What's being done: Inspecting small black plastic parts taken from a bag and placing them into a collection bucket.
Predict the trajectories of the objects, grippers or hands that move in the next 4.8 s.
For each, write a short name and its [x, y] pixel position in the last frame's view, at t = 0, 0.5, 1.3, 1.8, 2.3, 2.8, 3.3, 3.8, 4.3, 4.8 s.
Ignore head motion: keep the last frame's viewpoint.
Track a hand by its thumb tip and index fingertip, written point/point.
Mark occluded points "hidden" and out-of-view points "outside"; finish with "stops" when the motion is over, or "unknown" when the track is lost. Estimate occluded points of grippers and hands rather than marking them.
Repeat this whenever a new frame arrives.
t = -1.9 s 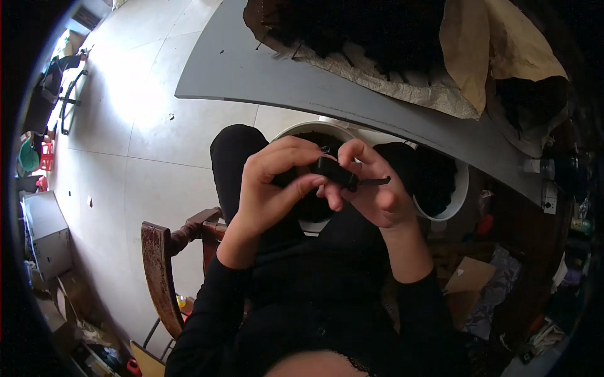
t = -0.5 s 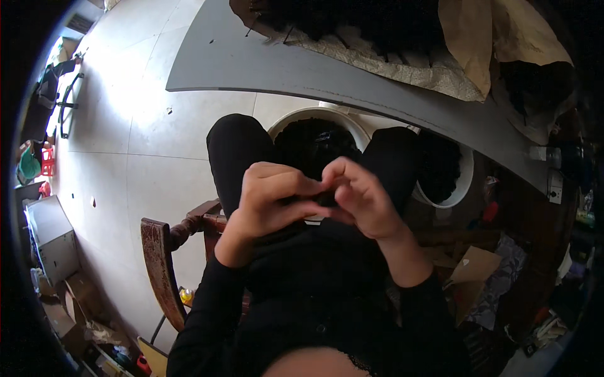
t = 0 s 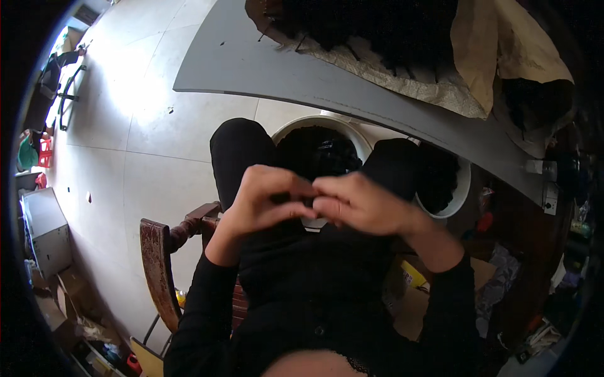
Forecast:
small black plastic part with strap: [310, 202] [265, 187] hidden hidden hidden hidden hidden hidden hidden hidden
small black plastic part with strap: hidden [328, 56] [334, 140] [334, 173] [335, 171] [328, 203] [326, 224] hidden hidden hidden
small black plastic part with strap: hidden hidden [348, 60] [348, 60] [348, 60] [348, 60] [348, 60] [328, 85] [324, 176] [328, 180]
left hand: [310, 213]/[306, 192] [266, 153]/[273, 172] [323, 148]/[326, 130] [327, 182]/[334, 161] [331, 186]/[335, 159] [329, 216]/[319, 187] [319, 239]/[322, 219] [291, 153]/[296, 136] [323, 188]/[322, 163] [321, 187]/[327, 164]
right hand: [314, 203]/[313, 198] [327, 59]/[338, 50] [383, 148]/[347, 129] [356, 181]/[341, 168] [353, 165]/[343, 160] [345, 198]/[330, 185] [331, 233]/[318, 224] [338, 101]/[335, 90] [349, 178]/[336, 165] [330, 182]/[325, 170]

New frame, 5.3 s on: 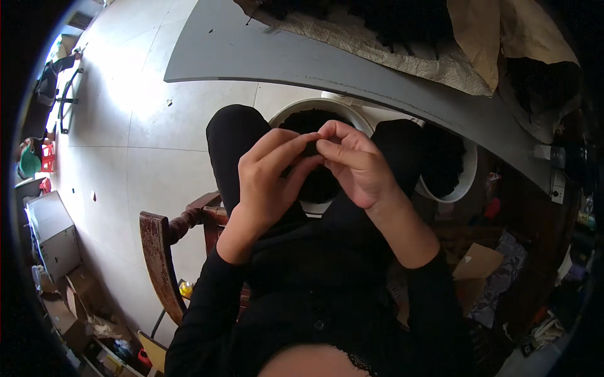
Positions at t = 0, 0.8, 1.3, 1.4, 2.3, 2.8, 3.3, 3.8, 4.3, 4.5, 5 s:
small black plastic part with strap: [311, 149] [320, 214] [310, 162] [302, 168] hidden hidden hidden hidden hidden hidden hidden
small black plastic part with strap: hidden hidden hidden hidden [328, 122] [334, 149] [332, 159] [331, 192] [318, 201] [300, 160] hidden
small black plastic part with strap: hidden hidden hidden hidden [342, 24] [342, 24] [342, 24] [342, 24] [342, 24] [342, 24] [305, 80]
left hand: [313, 159]/[317, 132] [313, 223]/[318, 200] [293, 171]/[296, 156] [285, 166]/[295, 158] [318, 131]/[315, 113] [331, 159]/[328, 141] [335, 170]/[334, 143] [330, 209]/[325, 180] [319, 216]/[320, 191] [289, 154]/[295, 148] [293, 118]/[290, 94]
right hand: [327, 139]/[320, 134] [325, 222]/[317, 219] [404, 45]/[409, 29] [405, 37]/[407, 23] [361, 124]/[355, 119] [351, 148]/[352, 139] [354, 142]/[343, 145] [346, 185]/[327, 181] [324, 206]/[328, 203] [336, 76]/[328, 73] [329, 91]/[329, 91]

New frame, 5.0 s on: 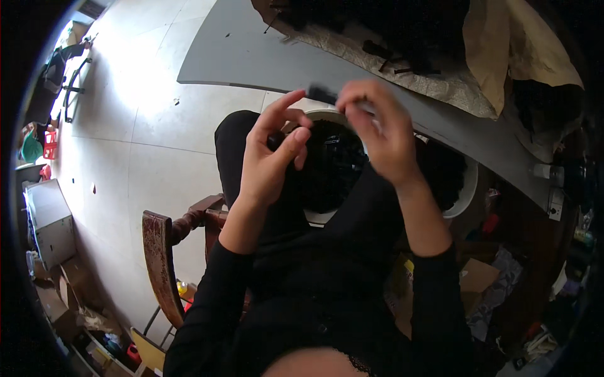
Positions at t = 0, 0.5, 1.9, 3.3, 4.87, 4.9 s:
small black plastic part with strap: [324, 95] [331, 163] [300, 167] hidden hidden hidden
small black plastic part with strap: [377, 50] [377, 50] [377, 50] [333, 166] [323, 216] [323, 222]
left hand: [308, 131]/[305, 107] [330, 173]/[338, 146] [286, 164]/[296, 155] [329, 179]/[332, 155] [320, 225]/[313, 196] [318, 232]/[313, 204]
right hand: [345, 107]/[344, 107] [343, 163]/[340, 151] [360, 84]/[364, 75] [344, 168]/[351, 161] [334, 208]/[310, 198] [332, 216]/[309, 206]

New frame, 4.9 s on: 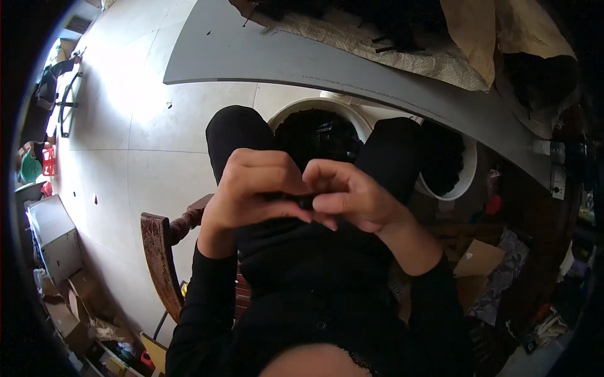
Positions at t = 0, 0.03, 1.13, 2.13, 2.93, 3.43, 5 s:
small black plastic part with strap: hidden hidden [414, 42] [335, 148] [324, 207] [295, 150] hidden
left hand: [308, 213]/[298, 184] [307, 220]/[299, 191] [302, 124]/[308, 107] [336, 164]/[334, 138] [317, 223]/[321, 199] [288, 137]/[293, 139] [324, 177]/[308, 149]
right hand: [320, 194]/[297, 186] [319, 203]/[296, 194] [422, 36]/[413, 30] [352, 145]/[354, 140] [327, 215]/[327, 213] [389, 38]/[393, 28] [380, 149]/[326, 151]

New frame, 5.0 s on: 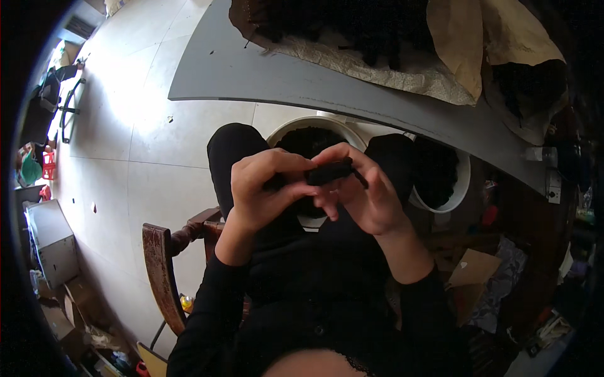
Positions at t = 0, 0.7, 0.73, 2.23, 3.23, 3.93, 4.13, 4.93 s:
small black plastic part with strap: [329, 172] [321, 208] [319, 202] hidden hidden hidden hidden hidden
small black plastic part with strap: hidden hidden hidden [329, 145] [331, 181] [329, 186] [347, 196] [319, 217]
left hand: [320, 191]/[305, 165] [319, 226]/[321, 200] [320, 221]/[321, 195] [324, 166]/[327, 136] [322, 197]/[326, 174] [328, 211]/[304, 172] [344, 216]/[325, 185] [319, 242]/[307, 211]
right hand: [371, 164]/[322, 167] [324, 218]/[325, 222] [325, 211]/[326, 216] [348, 143]/[348, 123] [338, 197]/[333, 175] [377, 180]/[327, 175] [395, 170]/[342, 177] [329, 223]/[310, 220]

